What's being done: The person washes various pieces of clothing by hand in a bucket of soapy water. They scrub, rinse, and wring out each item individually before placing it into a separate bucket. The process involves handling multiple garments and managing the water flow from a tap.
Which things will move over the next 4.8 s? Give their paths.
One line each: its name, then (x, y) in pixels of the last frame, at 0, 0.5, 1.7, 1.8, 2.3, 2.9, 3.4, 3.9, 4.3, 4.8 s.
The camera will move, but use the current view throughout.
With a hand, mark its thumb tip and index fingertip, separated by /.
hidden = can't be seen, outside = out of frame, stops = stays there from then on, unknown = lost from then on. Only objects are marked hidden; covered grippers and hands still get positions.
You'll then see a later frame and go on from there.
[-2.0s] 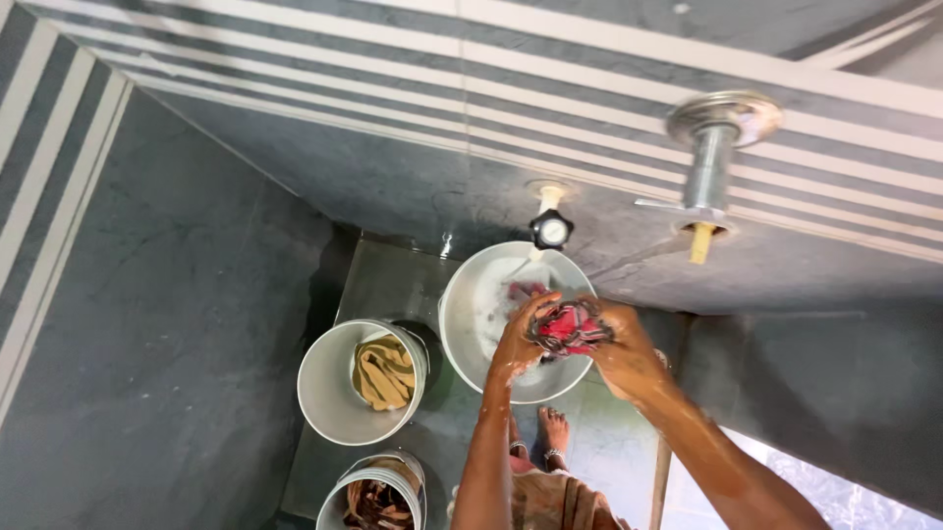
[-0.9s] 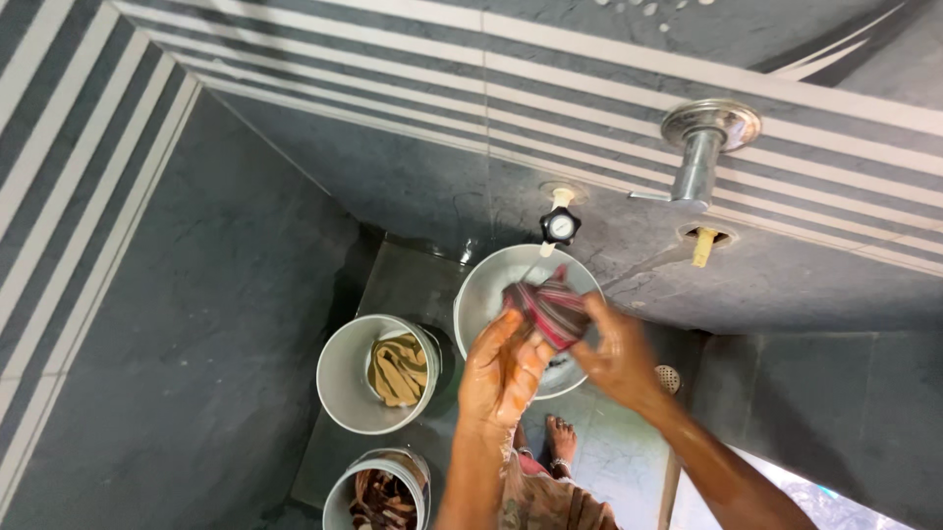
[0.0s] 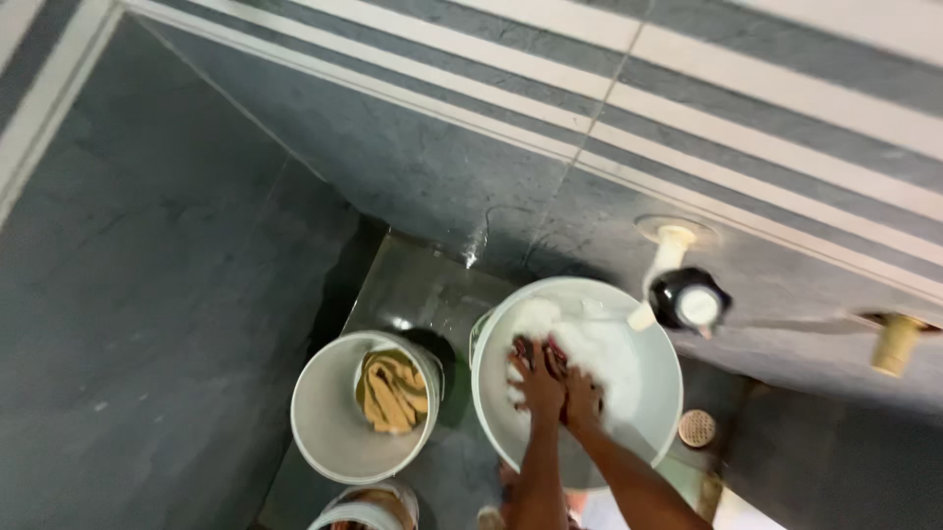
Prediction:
red and gray striped cloth: (548, 362) (560, 401) (570, 383) (588, 417) (635, 458) (566, 372) (656, 456) (670, 510) (627, 488) outside
left hand: (551, 367)/(525, 345) (555, 378)/(530, 363) (598, 377)/(581, 367) (580, 369)/(579, 366) (587, 403)/(604, 393) (575, 376)/(563, 368) (607, 405)/(571, 391) (567, 375)/(558, 357) (580, 369)/(561, 365) (527, 430)/(550, 349)
right hand: (559, 404)/(562, 375) (559, 395)/(565, 379) (611, 386)/(566, 390) (615, 384)/(581, 388) (724, 498)/(638, 486) (588, 471)/(601, 416) (707, 478)/(617, 442) outside/(633, 483) (590, 464)/(593, 401) outside/(641, 527)

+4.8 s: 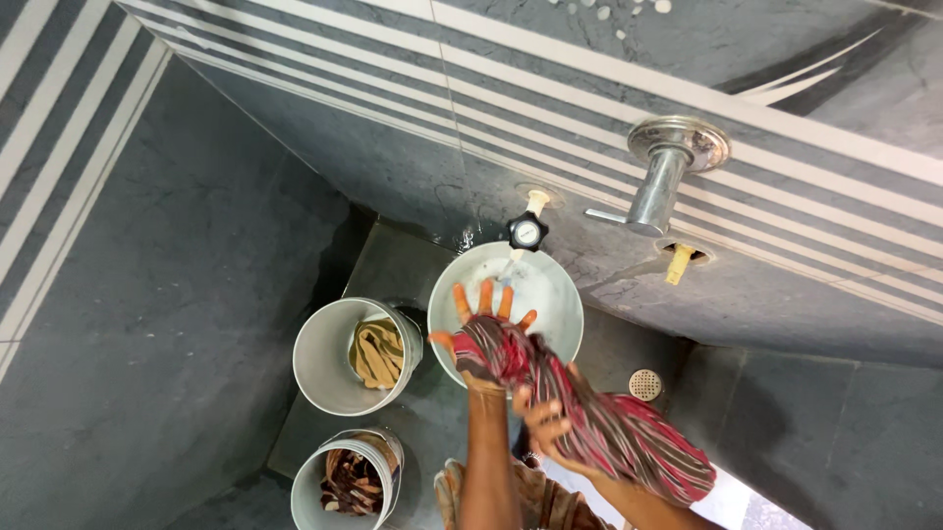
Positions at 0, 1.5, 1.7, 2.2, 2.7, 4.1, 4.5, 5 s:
red and gray striped cloth: (582, 412) (436, 390) (391, 381) (362, 354) stops
small light blue cloth: (505, 277) (505, 277) (505, 277) (505, 277) (505, 277) (515, 322) (522, 324) (520, 341)
left hand: (442, 336)/(465, 284) (370, 369)/(376, 357) (346, 393)/(348, 378) (364, 377)/(367, 369) (502, 331)/(490, 311) (507, 298)/(497, 292) (506, 296)/(511, 299) (510, 289)/(505, 278)
right hand: (561, 405)/(518, 398) (402, 347)/(404, 349) (362, 356)/(373, 349) (384, 361)/(386, 351) (533, 305)/(537, 290) (542, 325)/(536, 304) (550, 310)/(538, 304) (531, 305)/(528, 304)

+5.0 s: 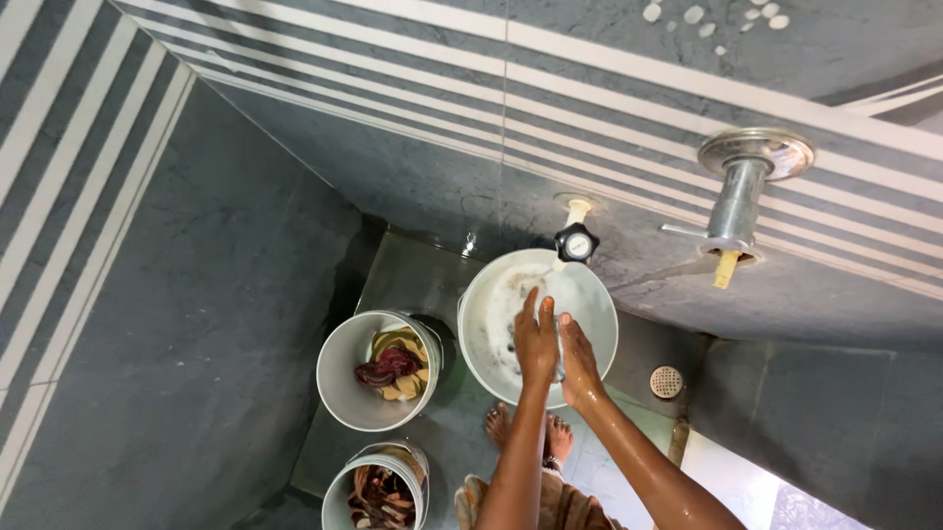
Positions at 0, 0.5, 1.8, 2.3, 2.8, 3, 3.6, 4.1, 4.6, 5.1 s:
small light blue cloth: (557, 353) hidden hidden (488, 354) (396, 371) (378, 351) stops
black and tan patterned garment: (549, 365) (549, 365) (549, 365) (549, 365) (549, 365) (549, 365) (543, 381) (537, 384) (640, 405) (540, 356)
left hand: (550, 303)/(542, 292) (543, 308)/(555, 319) (538, 309)/(548, 303) (439, 351)/(454, 336) (348, 403)/(366, 390) (349, 403)/(369, 391) (529, 372)/(531, 366) (516, 383)/(526, 351) (528, 362)/(540, 337) (546, 386)/(559, 370)
right hand: (568, 317)/(562, 315) (563, 323)/(546, 332) (539, 376)/(544, 361) (468, 378)/(482, 352) (386, 380)/(398, 357) (400, 378)/(400, 356) (556, 361)/(554, 353) (548, 417)/(541, 401) (625, 442)/(621, 397) (558, 385)/(543, 338)

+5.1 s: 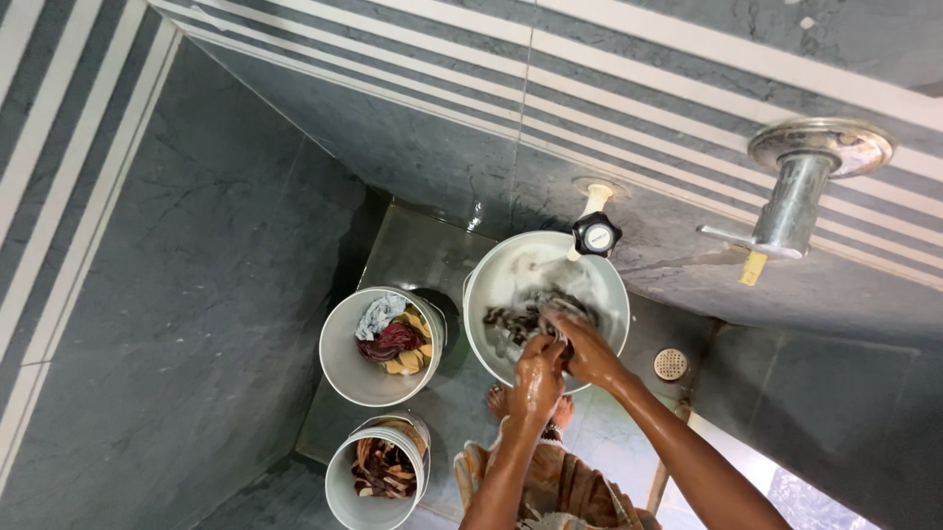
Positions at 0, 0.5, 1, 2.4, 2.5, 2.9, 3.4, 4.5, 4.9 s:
black and tan patterned garment: (542, 327) (640, 361) (548, 318) (579, 323) stops
black tap knob with white center: (597, 236) (597, 236) (597, 236) (597, 236) (600, 225) (594, 226) (591, 225) (591, 219) (599, 216)
left hand: (548, 356)/(561, 341) (545, 314)/(547, 288) (555, 347)/(558, 339) (593, 254)/(566, 231) (611, 262)/(577, 238) (617, 273)/(566, 232) (588, 267)/(556, 219) (550, 215)/(542, 162) (565, 250)/(533, 219)
right hand: (559, 355)/(546, 309) (671, 385)/(677, 354) (570, 369)/(571, 309) (623, 203)/(612, 183) (607, 209)/(579, 187) (593, 222)/(579, 196) (573, 251)/(594, 196) (589, 236)/(611, 219) (600, 240)/(568, 213)

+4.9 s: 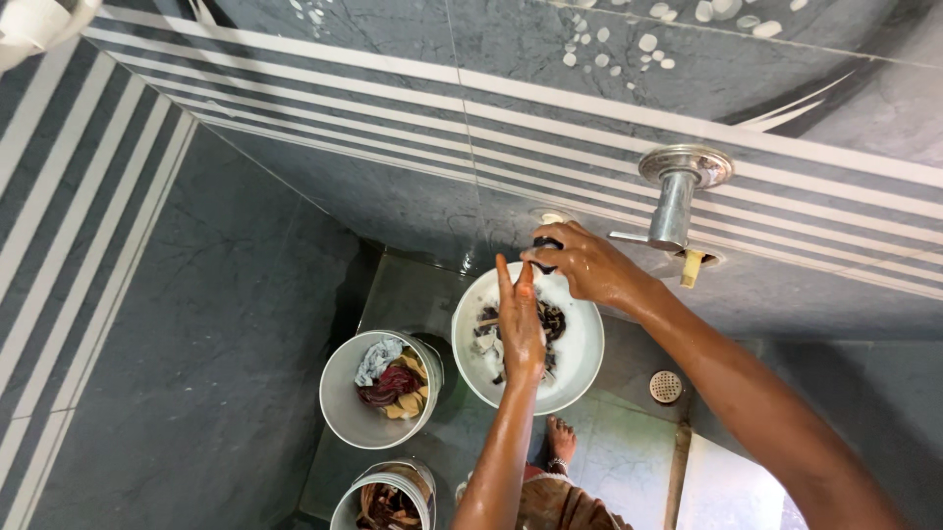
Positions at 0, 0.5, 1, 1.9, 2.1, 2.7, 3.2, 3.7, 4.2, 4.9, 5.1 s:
black and tan patterned garment: (522, 336) (522, 336) (522, 336) (476, 333) (476, 362) (526, 393) (527, 400) (582, 489) (547, 425) (512, 334) (513, 333)
left hand: (522, 283)/(496, 258) (518, 264)/(514, 232) (513, 310)/(509, 294) (532, 363)/(533, 334) (545, 360)/(540, 322) (513, 337)/(522, 343) (475, 326)/(493, 320) (556, 357)/(543, 346) (548, 364)/(500, 325) (529, 374)/(515, 350) (529, 367)/(513, 348)
right hand: (557, 273)/(524, 250) (539, 286)/(548, 239) (539, 323)/(554, 305) (558, 351)/(550, 342) (578, 338)/(571, 330) (562, 365)/(569, 313) (584, 328)/(577, 323) (578, 358)/(580, 321) (637, 345)/(625, 339) (522, 367)/(523, 337) (521, 363)/(524, 336)

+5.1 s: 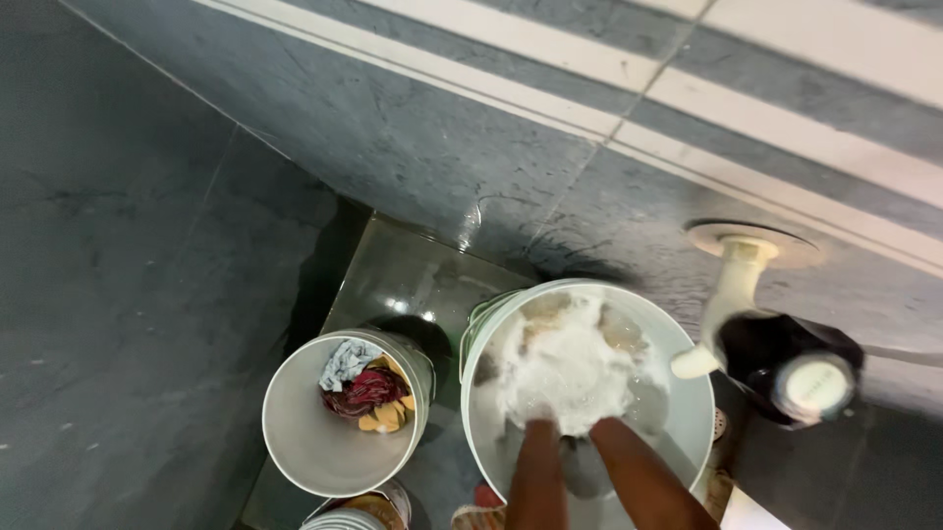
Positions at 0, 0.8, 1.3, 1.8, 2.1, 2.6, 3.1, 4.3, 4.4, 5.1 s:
black and tan patterned garment: (570, 379) (585, 381) (598, 383) outside (613, 406) outside (565, 389) (576, 386) (589, 387) (655, 505)
left hand: (560, 392)/(542, 363) (559, 405)/(548, 389) (557, 409)/(569, 377) (588, 399)/(581, 360) (573, 420)/(546, 402) unknown
right hand: (550, 382)/(557, 349) (566, 397)/(571, 367) (605, 421)/(625, 371) outside (673, 479)/(678, 417) outside (561, 394)/(563, 360) (619, 412)/(588, 438) (603, 393)/(562, 409) outside/(665, 528)

